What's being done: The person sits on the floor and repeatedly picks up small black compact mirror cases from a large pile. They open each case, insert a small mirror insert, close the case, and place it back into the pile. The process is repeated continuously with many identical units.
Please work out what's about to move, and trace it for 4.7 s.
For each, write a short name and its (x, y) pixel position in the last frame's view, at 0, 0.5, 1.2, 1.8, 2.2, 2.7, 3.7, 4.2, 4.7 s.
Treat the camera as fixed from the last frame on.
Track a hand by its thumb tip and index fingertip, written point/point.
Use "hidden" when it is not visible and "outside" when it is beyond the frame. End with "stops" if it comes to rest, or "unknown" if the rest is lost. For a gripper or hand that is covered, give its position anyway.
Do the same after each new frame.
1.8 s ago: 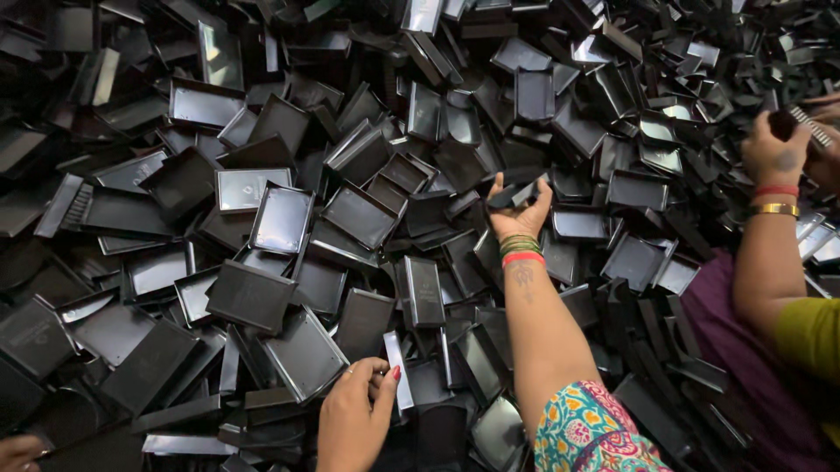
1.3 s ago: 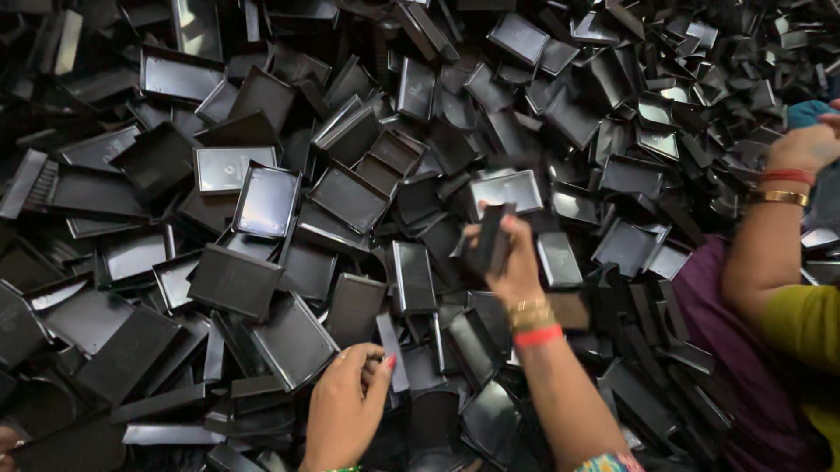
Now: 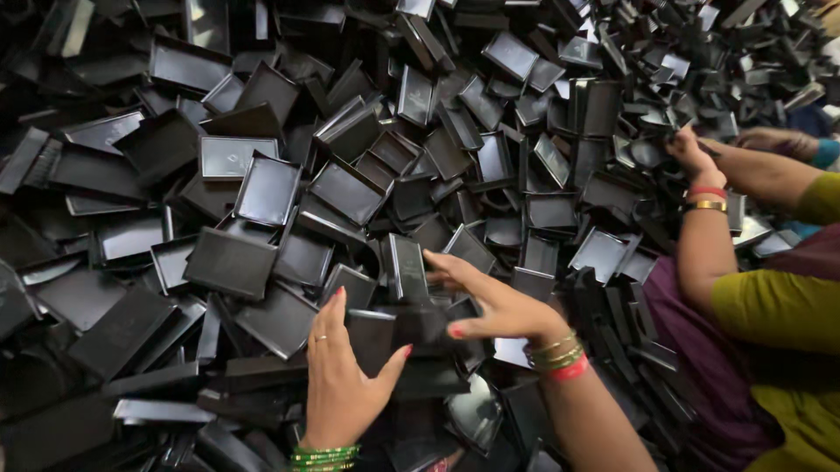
ribbed black case half: hidden hidden hidden (496, 167) (484, 182) (475, 280) (375, 352) (364, 344) (371, 319)
ribbed black case half: hidden hidden hidden hidden hidden hidden (463, 169) (414, 259) (513, 307)
left hand: (402, 348)/(336, 291) (397, 372)/(351, 315) (383, 365)/(385, 333) (385, 376)/(398, 342) (388, 369)/(398, 330) (406, 341)/(395, 308) (409, 363)/(357, 306) (398, 357)/(354, 305) (400, 335)/(357, 284)
right hand: (458, 310)/(444, 246) (471, 146)/(486, 141) (433, 153)/(440, 142) (486, 180)/(507, 145) (475, 198)/(488, 177) (470, 297)/(479, 262) (445, 196)/(453, 175) (418, 282)/(401, 244) (507, 324)/(505, 298)

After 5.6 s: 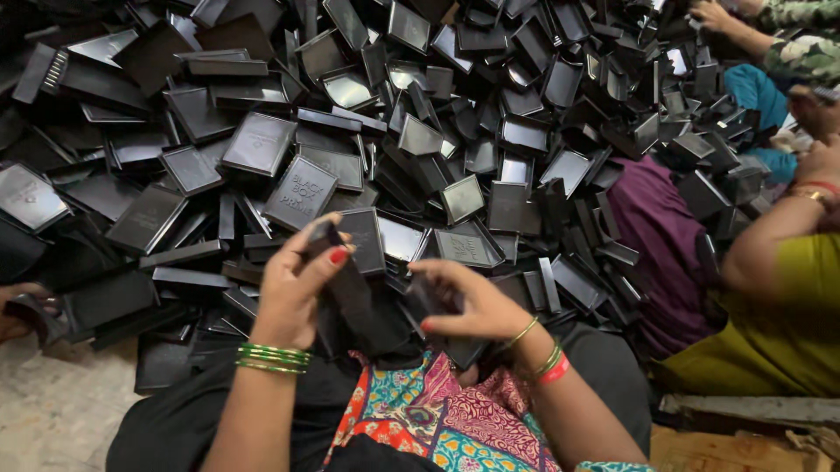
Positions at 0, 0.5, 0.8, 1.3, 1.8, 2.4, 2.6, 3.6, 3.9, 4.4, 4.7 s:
ribbed black case half: (341, 278) (392, 287) (392, 289) (399, 282) (443, 279) hidden hidden hidden hidden hidden hidden
ribbed black case half: (430, 302) (418, 278) (414, 278) (410, 281) (449, 278) hidden hidden hidden hidden hidden hidden
black case lid: (364, 240) (364, 240) (364, 240) (364, 240) (364, 240) (364, 233) (358, 242) (390, 259) (391, 275) (380, 277) (375, 280)
black case half: hidden hidden hidden hidden hidden hidden hidden (406, 252) (398, 272) (387, 277) (383, 280)
left hand: (341, 257)/(341, 227) (375, 250)/(388, 233) (375, 253)/(387, 231) (375, 264)/(389, 243) (449, 298)/(435, 290) (389, 246)/(334, 213) (364, 244)/(342, 220) (399, 274)/(383, 224) (381, 258)/(381, 236) (371, 258)/(378, 243) (362, 255)/(372, 239)
right hand: (427, 325)/(414, 264) (397, 296)/(404, 227) (396, 296)/(403, 226) (395, 299)/(403, 235) (466, 254)/(461, 271) (704, 296)/(719, 273) (534, 277)/(545, 234) (406, 252)/(409, 209) (409, 267)/(404, 235) (391, 270)/(384, 232) (384, 268)/(376, 227)

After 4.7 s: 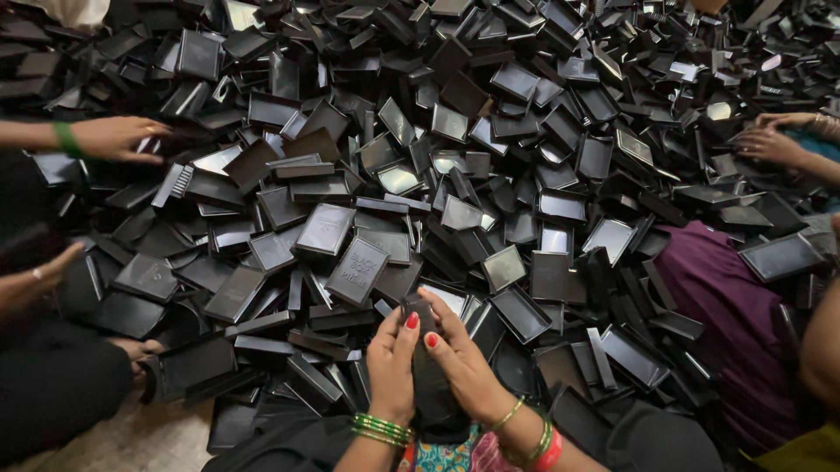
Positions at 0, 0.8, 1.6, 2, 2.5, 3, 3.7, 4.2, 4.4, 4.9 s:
black case lid: (423, 347) (420, 366) hidden hidden hidden hidden hidden hidden hidden hidden
black case half: (430, 347) (428, 367) hidden hidden hidden hidden hidden hidden hidden hidden
ribbed black case half: hidden hidden hidden hidden (426, 325) (406, 333) (394, 341) (398, 327) (409, 323) (406, 318)
left hand: (411, 323)/(420, 308) (383, 312)/(396, 323) (405, 316)/(416, 330) (433, 331)/(425, 337) (445, 354)/(395, 289) (408, 329)/(412, 301) (370, 304)/(401, 295) (417, 321)/(391, 291) (418, 323)/(395, 292) (416, 330)/(405, 297)
right hand: (431, 337)/(424, 297) (434, 360)/(425, 332) (748, 458)/(705, 367) (484, 277)/(476, 221) (437, 335)/(422, 288) (487, 308)/(488, 254) (398, 367)/(390, 322) (424, 357)/(420, 298) (427, 358)/(433, 288) (423, 361)/(424, 291)

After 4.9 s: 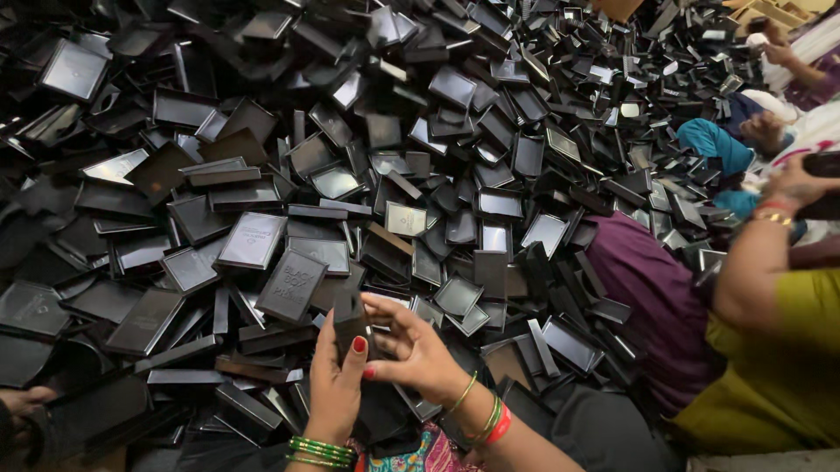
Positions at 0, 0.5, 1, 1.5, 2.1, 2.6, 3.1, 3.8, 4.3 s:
ribbed black case half: (349, 328) (385, 317) (406, 334) (402, 343) hidden hidden hidden hidden hidden
black lid with embossed lettering: (291, 286) (291, 286) (291, 286) (291, 286) (296, 267) (309, 282) (397, 315) (393, 303) (394, 300)
ribbed black case half: hidden hidden hidden hidden hidden (381, 269) (404, 311) (404, 302) (402, 300)
left hand: (360, 339)/(348, 305) (374, 342)/(362, 332) (405, 359)/(399, 354) (385, 345)/(382, 337) (331, 287)/(289, 261) (335, 298)/(282, 274) (398, 324)/(398, 300) (400, 326)/(388, 291) (405, 332)/(395, 297)
right hand: (369, 372)/(366, 298) (390, 348)/(397, 287) (417, 310)/(416, 316) (411, 320)/(415, 321) (587, 277)/(563, 275) (376, 277)/(380, 255) (414, 283)/(401, 264) (411, 295)/(413, 257) (420, 291)/(408, 256)

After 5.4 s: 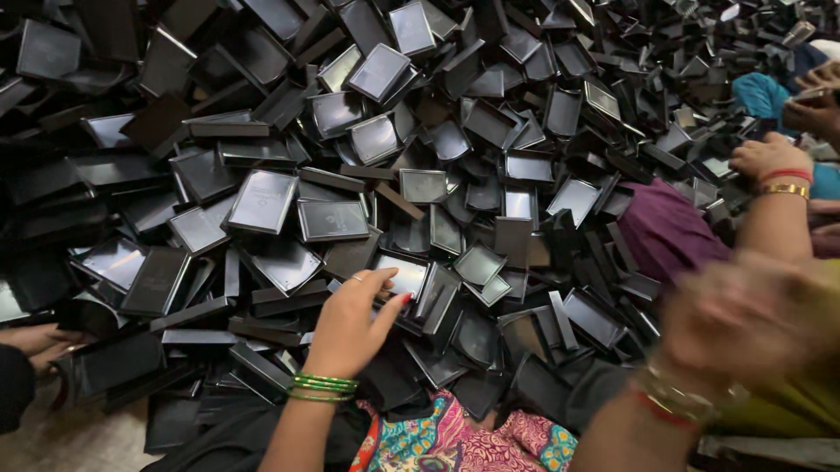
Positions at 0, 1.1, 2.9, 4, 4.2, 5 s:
black case half: hidden (487, 298) hidden hidden hidden (392, 319)
black case half: hidden hidden hidden (486, 81) (486, 77) (366, 151)
left hand: (403, 297)/(393, 274) (365, 280)/(333, 250) (466, 133)/(481, 108) (484, 112)/(500, 95) (479, 113)/(496, 97) (344, 207)/(361, 180)
right hand: (813, 294)/(755, 291) (490, 318)/(493, 278) (680, 240)/(696, 202) (648, 184)/(635, 186) (665, 188)/(656, 185) (382, 345)/(396, 294)

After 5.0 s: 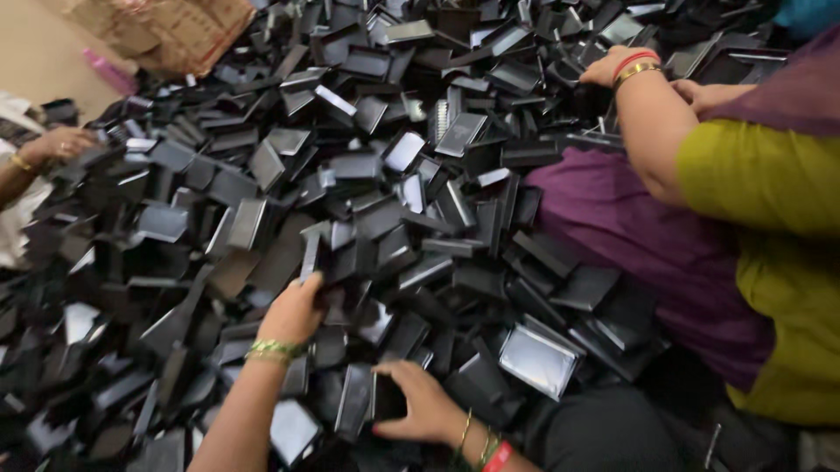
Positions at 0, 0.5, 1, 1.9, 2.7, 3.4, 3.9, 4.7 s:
black case half: (387, 397) (423, 337) (364, 429) (374, 448) (396, 435) hidden hidden hidden
black case half: (312, 256) (271, 391) (346, 428) (355, 454) (385, 439) hidden hidden hidden
black case lid: hidden hidden hidden hidden (326, 449) (347, 436) (315, 461) (312, 451)
left hand: (317, 311)/(319, 282) (286, 414)/(265, 385) outside/(352, 402) (345, 438)/(342, 394) (393, 441)/(383, 432) (355, 465)/(323, 413) outside/(289, 433) (334, 447)/(337, 415)
right hand: (385, 428)/(383, 371) (407, 368)/(407, 318) (377, 418)/(355, 391) (367, 453)/(348, 395) (388, 394)/(400, 392) (393, 397)/(381, 365) (401, 395)/(384, 344) (377, 419)/(377, 382)

